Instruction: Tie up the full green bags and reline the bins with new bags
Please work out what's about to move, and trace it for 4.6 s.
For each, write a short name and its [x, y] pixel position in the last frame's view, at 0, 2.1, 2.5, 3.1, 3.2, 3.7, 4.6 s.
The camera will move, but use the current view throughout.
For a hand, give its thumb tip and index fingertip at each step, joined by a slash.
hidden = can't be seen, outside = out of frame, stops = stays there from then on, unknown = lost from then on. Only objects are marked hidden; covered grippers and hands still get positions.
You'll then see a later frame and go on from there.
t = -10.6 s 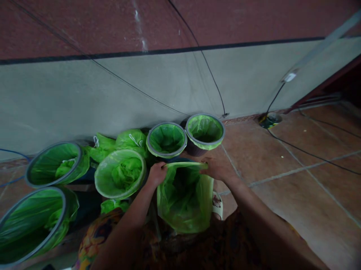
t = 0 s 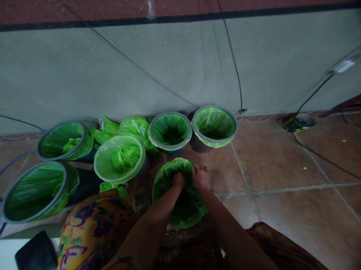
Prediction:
green plastic bin liner: [179, 193] [181, 193] [179, 193] [180, 180] [180, 181] [180, 181] [178, 183]
small round blue bin: [179, 195] [180, 195] [179, 195] [180, 182] [180, 182] [180, 183] [178, 186]
grey bin rim ring: [214, 124] [214, 124] [214, 124] [214, 124] [214, 124] [213, 123] [179, 174]
left hand: [185, 177]/[185, 180] [157, 165]/[153, 162] [152, 170]/[154, 167] [159, 165]/[158, 166] [158, 166]/[158, 166] [157, 162]/[150, 160] [149, 163]/[152, 158]
right hand: [194, 168]/[193, 165] [215, 170]/[215, 168] [202, 180]/[206, 175] [198, 167]/[200, 165] [200, 158]/[203, 157] [211, 140]/[207, 139] [206, 189]/[206, 173]

